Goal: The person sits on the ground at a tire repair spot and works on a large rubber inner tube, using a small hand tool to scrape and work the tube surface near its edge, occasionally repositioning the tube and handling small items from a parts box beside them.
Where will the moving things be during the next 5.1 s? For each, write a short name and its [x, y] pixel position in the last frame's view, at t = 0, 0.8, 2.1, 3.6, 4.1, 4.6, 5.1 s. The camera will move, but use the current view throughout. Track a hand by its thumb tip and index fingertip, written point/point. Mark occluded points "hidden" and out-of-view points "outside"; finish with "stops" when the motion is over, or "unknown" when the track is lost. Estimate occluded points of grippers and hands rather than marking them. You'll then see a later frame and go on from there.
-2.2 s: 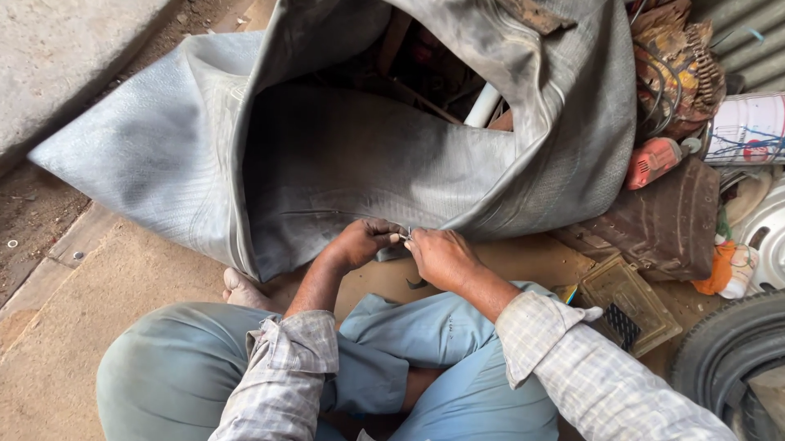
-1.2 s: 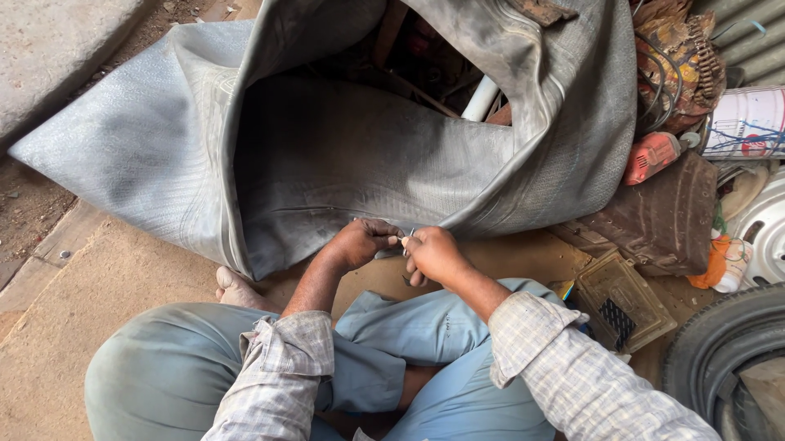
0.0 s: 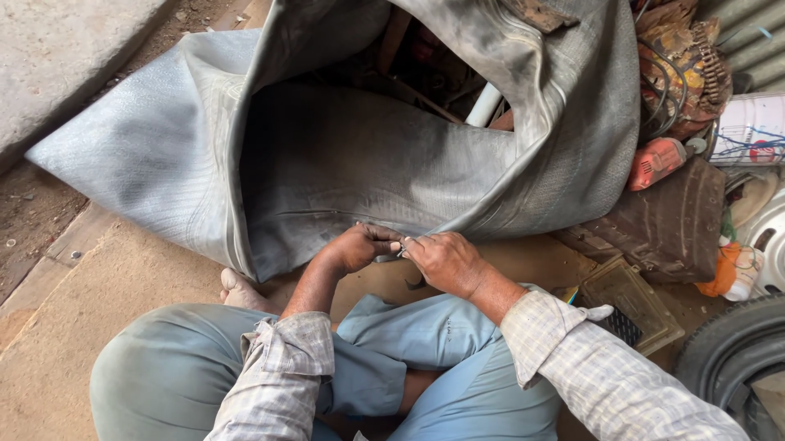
small metal valve tool: [402, 246] [407, 241] [405, 239] [400, 247] [405, 258] stops
large gray rubber inner tube: [368, 153] [365, 153] [367, 157] [373, 160] [406, 170] [411, 175] [412, 179]
left hand: [399, 247]/[405, 241] [399, 240]/[406, 237] [398, 233]/[405, 236] [389, 251]/[394, 239] [400, 244]/[382, 252] [402, 254]/[392, 257] [400, 260]/[390, 263]
right hand: [405, 256]/[407, 242] [403, 237]/[407, 248] [401, 246]/[415, 255] [411, 259]/[405, 243] [422, 263]/[414, 250] [419, 259]/[418, 253] [408, 245]/[420, 260]

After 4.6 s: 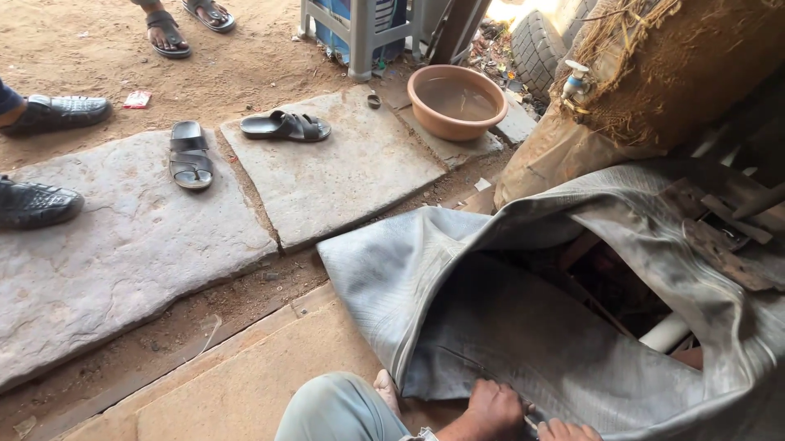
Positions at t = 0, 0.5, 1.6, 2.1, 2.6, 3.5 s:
left hand: [530, 413]/[517, 414] [526, 419]/[513, 418] [523, 421]/[517, 415] [525, 415]/[515, 416] [526, 417]/[516, 415] [540, 431]/[539, 424]
right hand: [545, 430]/[545, 424] [540, 407]/[548, 429] [543, 436]/[547, 438] [528, 437]/[541, 436] [530, 433]/[542, 439] [536, 424]/[549, 420]

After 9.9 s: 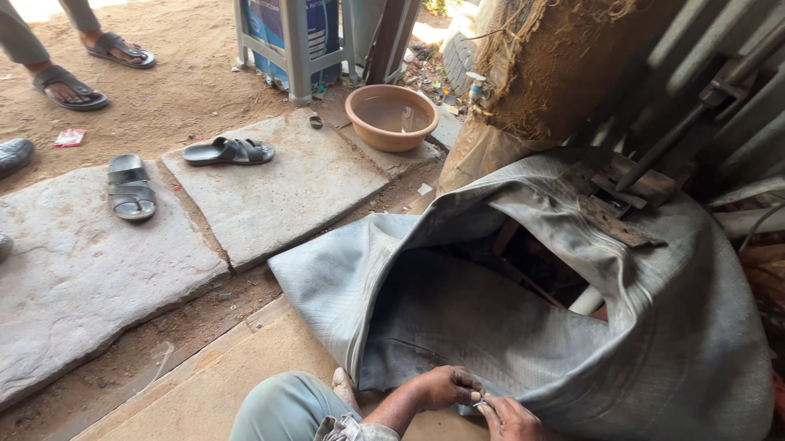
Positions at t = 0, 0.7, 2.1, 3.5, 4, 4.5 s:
left hand: [479, 398]/[482, 392] [480, 398]/[485, 394] [482, 403]/[488, 396] [482, 410]/[487, 404] [491, 412]/[494, 405] [493, 411]/[495, 403]
right hand: [483, 407]/[486, 394] [480, 401]/[488, 403] [488, 409]/[502, 411] unknown

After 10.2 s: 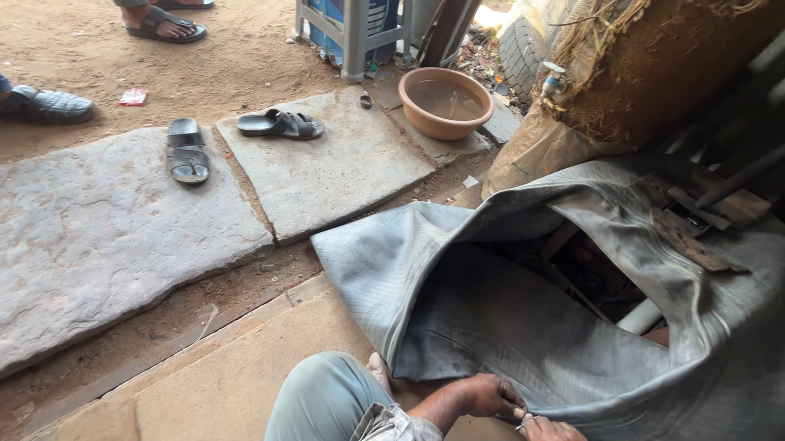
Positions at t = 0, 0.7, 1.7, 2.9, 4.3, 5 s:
small metal valve tool: [522, 421] [524, 413] [531, 412] [528, 406] [534, 404] [536, 402]
right hand: [524, 425]/[530, 410] [523, 413]/[528, 424] [537, 425]/[538, 394] [533, 408]/[539, 400] [534, 411]/[541, 406] [536, 409]/[542, 409]

